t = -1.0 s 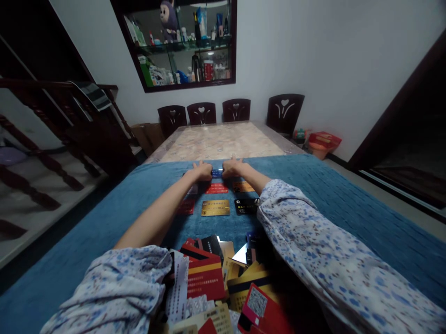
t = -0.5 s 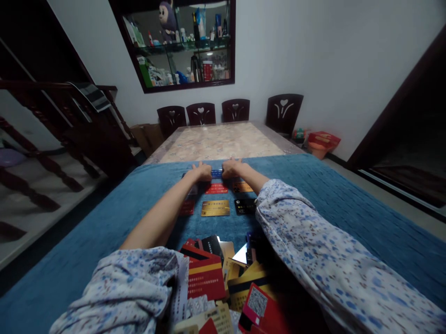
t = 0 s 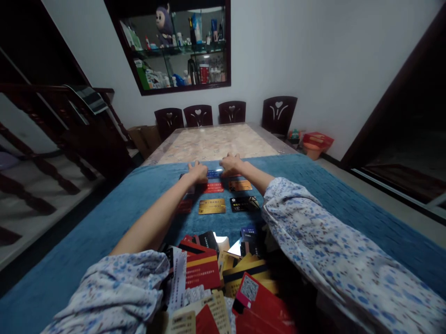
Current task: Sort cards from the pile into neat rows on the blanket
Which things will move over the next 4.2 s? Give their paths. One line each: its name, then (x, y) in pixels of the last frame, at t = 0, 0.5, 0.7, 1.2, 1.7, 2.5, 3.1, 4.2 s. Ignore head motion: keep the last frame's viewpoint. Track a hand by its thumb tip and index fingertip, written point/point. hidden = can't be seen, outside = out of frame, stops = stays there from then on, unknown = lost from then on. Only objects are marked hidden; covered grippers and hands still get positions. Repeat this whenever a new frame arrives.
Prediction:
black card: hidden (285, 234) (285, 234) (285, 234) (288, 232) (285, 212) (295, 211) (275, 204)
left hand: (206, 181)/(208, 175) (212, 180)/(213, 174) (220, 184)/(221, 178) (245, 206)/(248, 199) (279, 238)/(289, 231) (302, 241)/(286, 235) (297, 228)/(292, 226) (264, 204)/(270, 197)
right hand: (223, 174)/(222, 170) (244, 169)/(239, 171) (255, 173)/(250, 175) (286, 197)/(281, 200) (281, 221)/(277, 216) (289, 208)/(289, 211) (293, 210)/(290, 208) (291, 204)/(281, 198)

